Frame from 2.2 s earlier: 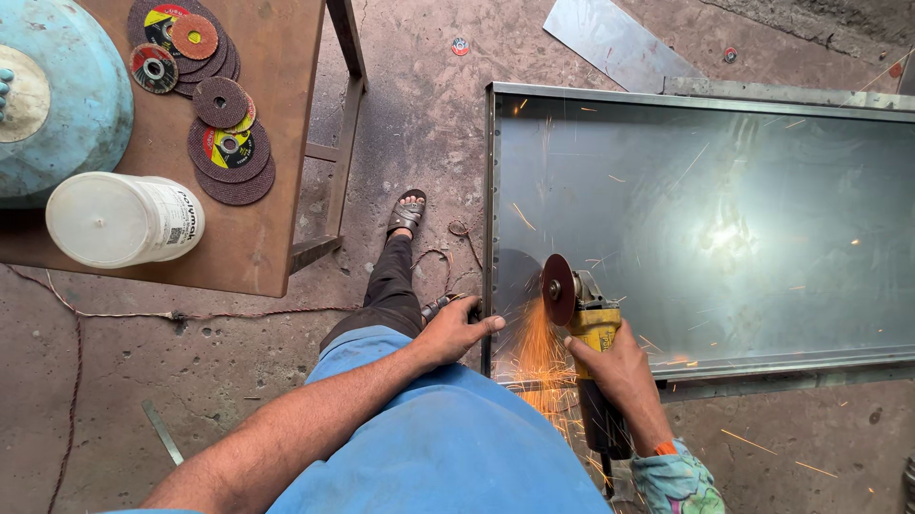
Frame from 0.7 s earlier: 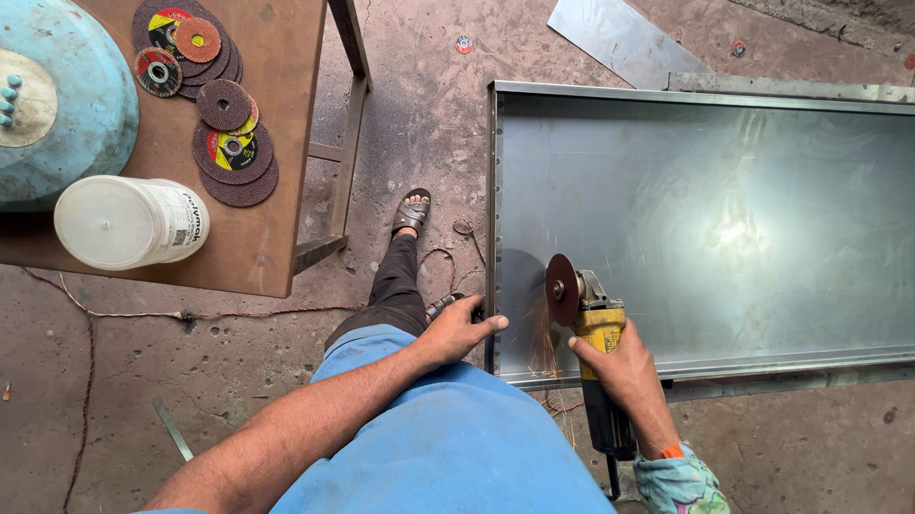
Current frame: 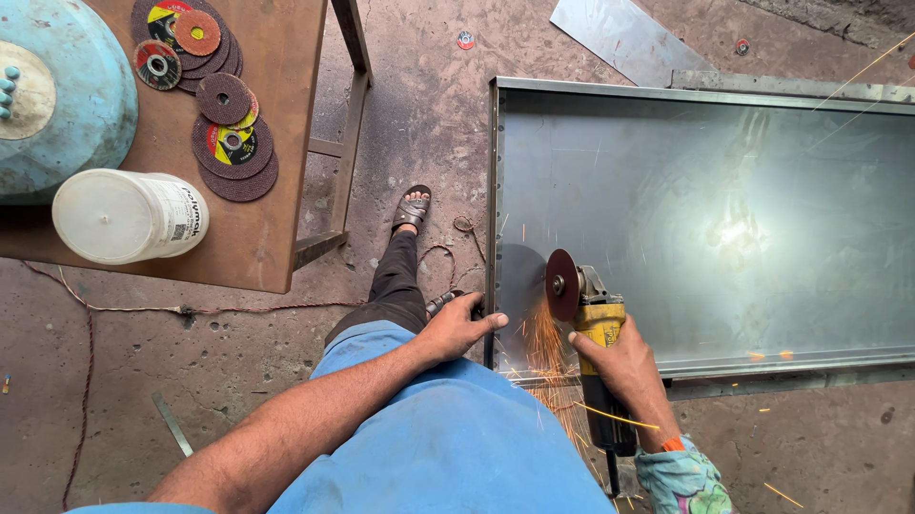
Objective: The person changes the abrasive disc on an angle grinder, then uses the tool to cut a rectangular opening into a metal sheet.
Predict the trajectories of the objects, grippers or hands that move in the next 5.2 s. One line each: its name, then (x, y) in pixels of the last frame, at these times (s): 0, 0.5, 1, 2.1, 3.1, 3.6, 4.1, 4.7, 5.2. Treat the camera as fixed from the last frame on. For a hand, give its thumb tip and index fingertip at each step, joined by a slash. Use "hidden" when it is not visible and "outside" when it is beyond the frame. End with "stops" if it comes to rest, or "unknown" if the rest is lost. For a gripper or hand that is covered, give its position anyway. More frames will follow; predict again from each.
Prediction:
left hand: (505, 319)/(493, 308) (505, 320)/(495, 310) (505, 319)/(493, 311) (505, 319)/(494, 304) (505, 318)/(494, 304) (505, 318)/(493, 306) (504, 321)/(493, 307) (501, 277)/(481, 285) (503, 278)/(483, 288)

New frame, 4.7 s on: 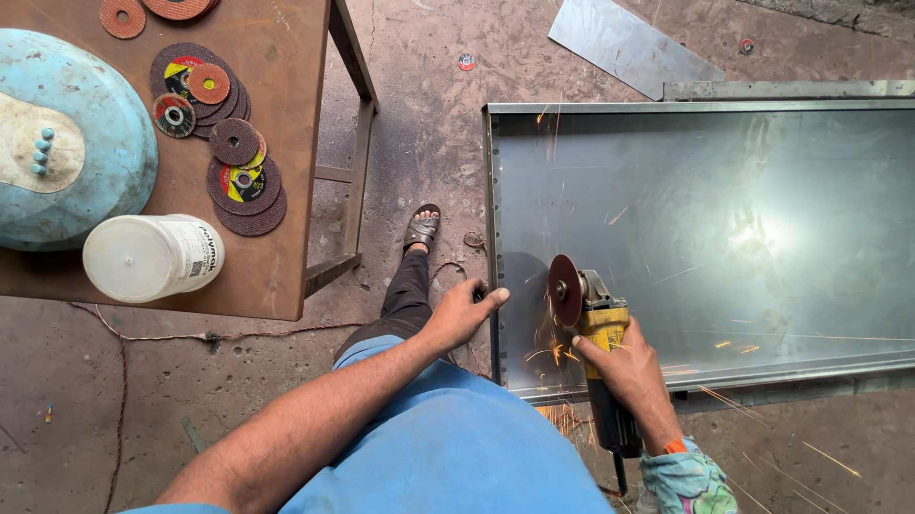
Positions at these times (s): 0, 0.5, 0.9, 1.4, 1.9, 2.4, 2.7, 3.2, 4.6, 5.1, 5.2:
yellow and black angle grinder: (605, 341) (606, 337) (604, 334) (604, 331) (604, 330) (606, 322) (605, 320) (606, 316) (603, 302) stops
right hand: (578, 341)/(610, 325) (578, 336)/(611, 321) (578, 332)/(610, 318) (579, 329)/(611, 313) (578, 327)/(613, 312) (579, 322)/(610, 306) (579, 319)/(610, 304) (580, 314)/(611, 299) (578, 301)/(611, 286) stops

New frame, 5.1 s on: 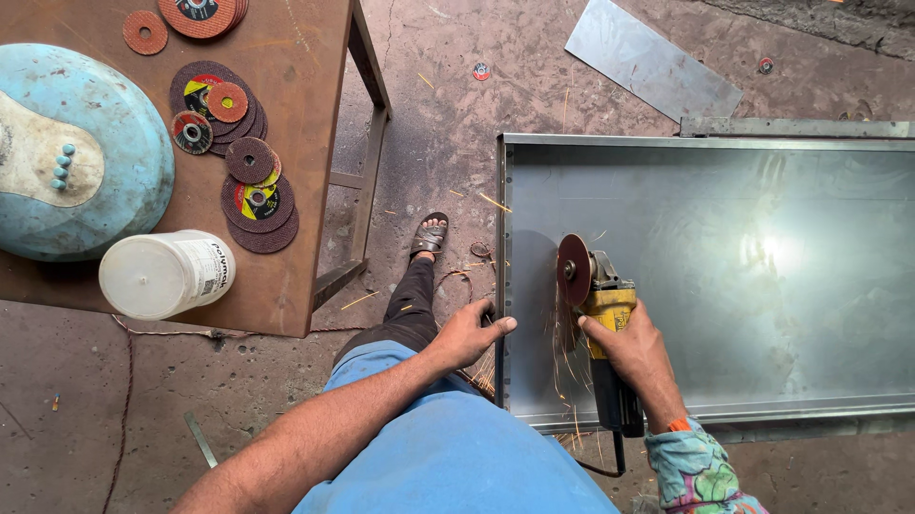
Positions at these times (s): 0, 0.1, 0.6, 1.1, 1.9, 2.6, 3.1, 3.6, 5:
yellow and black angle grinder: (610, 321) (611, 321) (611, 318) (613, 307) (611, 299) (611, 287) (611, 281) (610, 281) (649, 335)
long metal sheet with folded edges: (711, 281) (711, 281) (711, 280) (709, 280) (707, 277) (705, 278) (704, 277) (703, 278) (730, 291)
right hand: (585, 320)/(616, 305) (584, 319)/(616, 305) (584, 315)/(616, 303) (585, 305)/(617, 293) (583, 297)/(616, 283) (585, 286)/(616, 273) (584, 280)/(617, 269) (584, 279)/(617, 268) (628, 324)/(653, 313)

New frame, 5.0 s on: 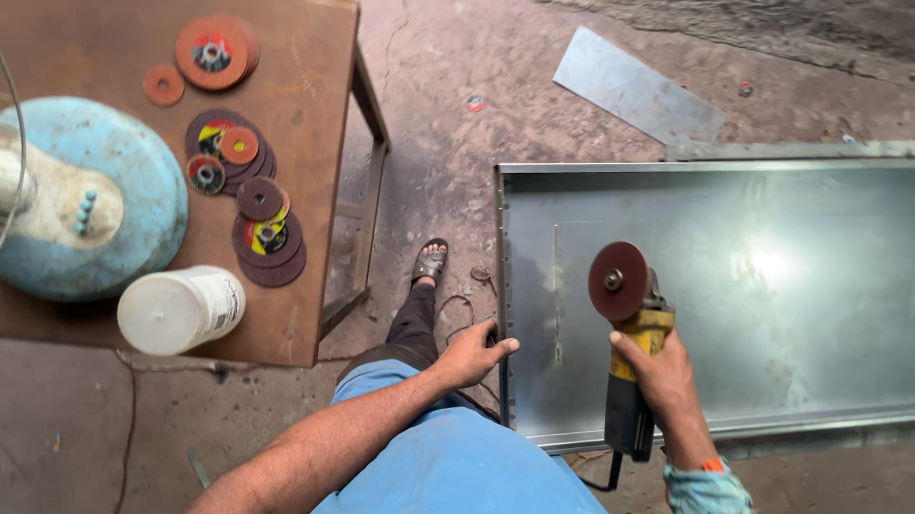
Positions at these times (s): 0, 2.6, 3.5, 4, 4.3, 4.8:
yellow and black angle grinder: (638, 347) outside outside outside (898, 413) (890, 408)
long metal sheet with folded edges: (711, 300) (874, 287) (829, 316) (774, 310) (771, 307) (756, 304)
left hand: (514, 345)/(504, 334) (818, 407)/(808, 378) (777, 388)/(761, 354) (670, 321)/(634, 243) stops
right hand: (616, 337)/(640, 325) outside outside (906, 420)/(903, 401) (882, 409)/(888, 391) (872, 406)/(880, 389)

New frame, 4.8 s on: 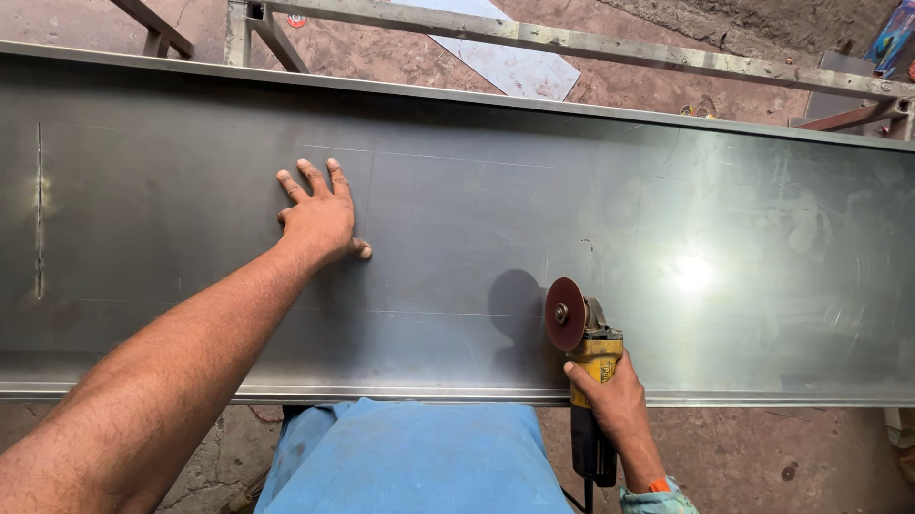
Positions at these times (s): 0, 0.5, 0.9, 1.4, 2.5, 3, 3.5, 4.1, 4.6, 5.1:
right hand: (569, 366)/(596, 350) (570, 365)/(600, 351) (570, 365)/(600, 351) (569, 361)/(598, 346) (570, 362)/(599, 351) (574, 364)/(599, 348) (572, 365)/(602, 347) (623, 334)/(599, 343) (576, 361)/(605, 351) (578, 361)/(607, 349)

